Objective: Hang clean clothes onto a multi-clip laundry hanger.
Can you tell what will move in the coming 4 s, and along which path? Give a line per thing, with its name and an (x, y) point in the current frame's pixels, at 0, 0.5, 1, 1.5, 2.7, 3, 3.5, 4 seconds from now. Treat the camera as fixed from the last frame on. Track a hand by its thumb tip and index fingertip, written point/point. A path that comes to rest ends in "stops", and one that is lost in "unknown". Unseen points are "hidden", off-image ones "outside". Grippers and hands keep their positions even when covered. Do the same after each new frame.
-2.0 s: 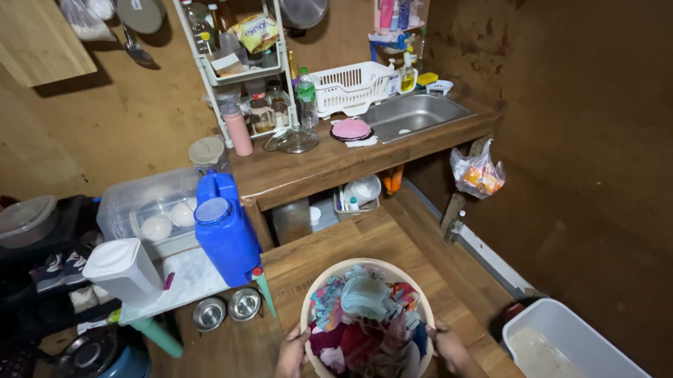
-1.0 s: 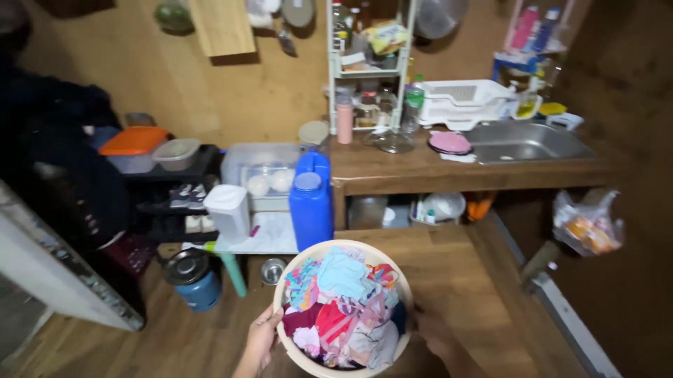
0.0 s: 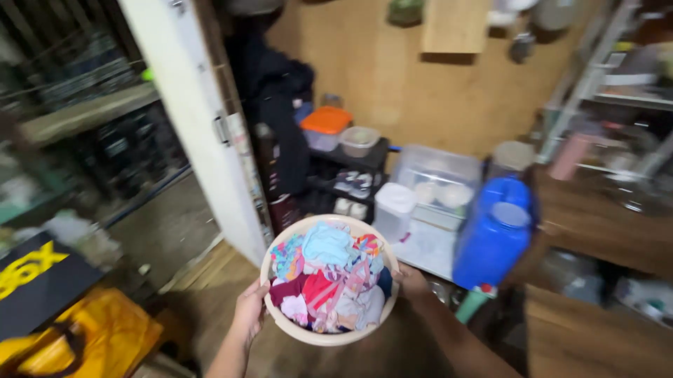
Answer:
beige plastic laundry basin: (329, 280) (246, 256) (204, 212) (173, 179) (96, 141) (82, 140) (73, 136) (69, 136)
light blue underwear: (327, 246) (233, 224) (186, 186) (158, 156) (80, 125) (65, 126) (55, 122) (50, 122)
left hand: (268, 283)/(274, 273) (179, 282)/(185, 273) (140, 244)/(146, 237) (113, 204)/(120, 199) (45, 169)/(44, 165) (34, 168)/(30, 165) (22, 164)/(22, 161) (18, 163)/(16, 160)
right hand: (392, 271)/(383, 263) (305, 231)/(296, 227) (255, 188)/(248, 187) (227, 164)/(221, 163) (143, 129)/(138, 127) (130, 128)/(125, 125) (120, 125)/(115, 123) (114, 125)/(108, 124)

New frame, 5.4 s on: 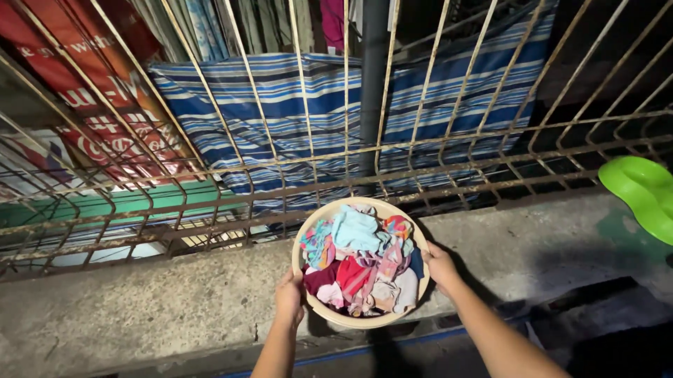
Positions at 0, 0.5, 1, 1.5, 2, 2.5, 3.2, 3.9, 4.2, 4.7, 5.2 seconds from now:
beige plastic laundry basin: (361, 261) (357, 250) (370, 238) (424, 307) stops
light blue underwear: (356, 230) (352, 220) (352, 212) hidden hidden hidden hidden hidden hidden hidden hidden
left hand: (299, 272)/(304, 262) (297, 260)/(299, 258) (325, 220)/(307, 206) (483, 167)/(479, 142) outside outside outside outside outside outside outside
right hand: (421, 250)/(417, 240) (416, 242)/(412, 233) (435, 228)/(436, 226) (587, 190)/(591, 182) outside outside outside outside outside outside outside

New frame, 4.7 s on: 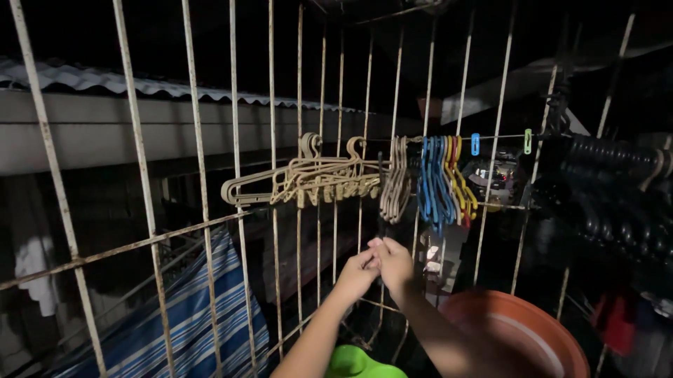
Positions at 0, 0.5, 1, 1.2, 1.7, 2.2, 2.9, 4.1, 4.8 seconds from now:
black multi-clip hanger: (381, 223) (333, 299) (155, 367) outside outside outside outside outside outside
left hand: (380, 267)/(385, 249) (303, 316)/(294, 296) outside outside outside outside outside outside outside
right hand: (378, 240)/(370, 245) (383, 300)/(376, 308) (278, 320)/(269, 332) (220, 340)/(209, 358) (124, 353)/(101, 369) (91, 346)/(79, 357) (60, 368)/(43, 374) (61, 370)/(51, 362) outside

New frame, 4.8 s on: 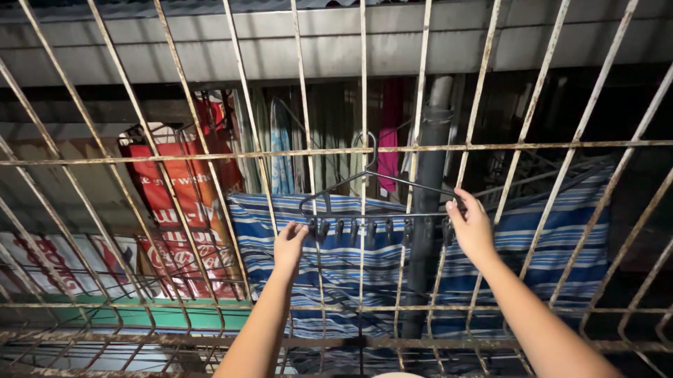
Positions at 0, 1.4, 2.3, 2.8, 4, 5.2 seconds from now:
beige plastic laundry basin: (397, 376) outside outside (357, 357) outside outside
black multi-clip hanger: (379, 202) (352, 201) stops
light blue underwear: hidden outside (368, 358) (370, 342) (359, 373) outside
left hand: (305, 228)/(298, 222) outside outside/(315, 360) (317, 359)/(319, 338) outside outside
right hand: (449, 204)/(455, 191) outside outside/(435, 375) (428, 369)/(433, 350) outside/(429, 370) outside

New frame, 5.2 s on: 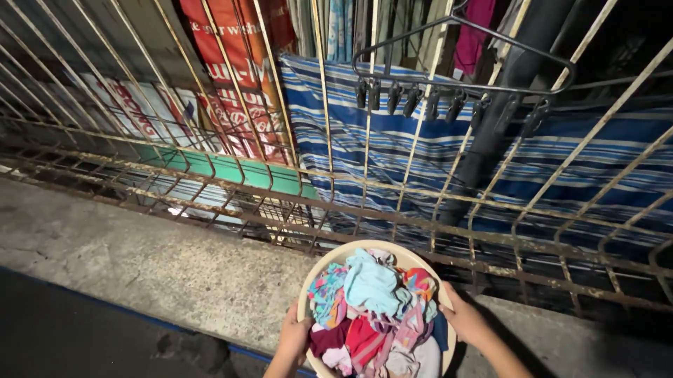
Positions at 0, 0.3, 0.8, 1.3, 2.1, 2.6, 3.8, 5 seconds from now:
beige plastic laundry basin: (376, 317) (380, 338) (407, 351) stops
light blue underwear: (373, 285) (376, 300) (406, 337) (415, 300) (386, 275) (408, 271) (407, 251) (389, 245)
left hand: (311, 322)/(311, 299) (312, 315)/(304, 294) (387, 373)/(396, 340) (379, 277)/(381, 278) (339, 264)/(335, 253) (354, 260)/(349, 246) (377, 239)/(373, 181) (370, 229)/(337, 202)
right hand: (439, 307)/(443, 281) (445, 305)/(448, 282) (428, 352)/(429, 340) (433, 315)/(433, 277) (430, 266)/(427, 254) (421, 224)/(408, 227) (457, 266)/(421, 248) (414, 263)/(420, 225)

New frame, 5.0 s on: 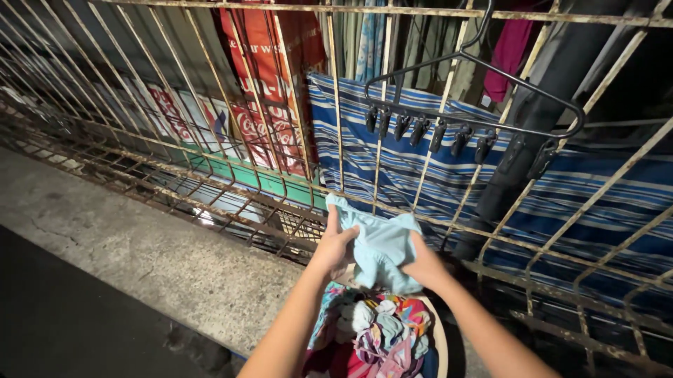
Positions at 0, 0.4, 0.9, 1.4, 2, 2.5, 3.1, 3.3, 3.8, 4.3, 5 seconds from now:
black multi-clip hanger: (465, 99) (465, 99) (465, 99) (465, 99) (465, 99) (475, 121) (480, 124) (480, 123) (502, 112) (512, 120) (498, 121)
light blue underwear: (379, 248) (356, 244) (374, 254) (366, 251) (365, 226) (355, 226) (343, 215) (335, 219) (351, 230) (351, 224) (350, 217)
left hand: (359, 231)/(334, 205) (326, 244)/(313, 213) (314, 236)/(321, 222) (362, 206)/(363, 203) (359, 173)/(364, 178) (350, 168)/(355, 174) (346, 167)/(351, 171) (345, 167)/(351, 172) (352, 173)/(355, 179) (355, 176)/(356, 180) (352, 162)/(350, 161)
right hand: (401, 267)/(412, 233) (389, 260)/(393, 234) (429, 265)/(419, 238) (371, 213)/(372, 202) (373, 174)/(364, 174) (355, 153)/(370, 157) (356, 142)/(357, 141) (360, 146)/(357, 143) (376, 157)/(363, 156) (381, 156)/(371, 170) (376, 164)/(365, 163)

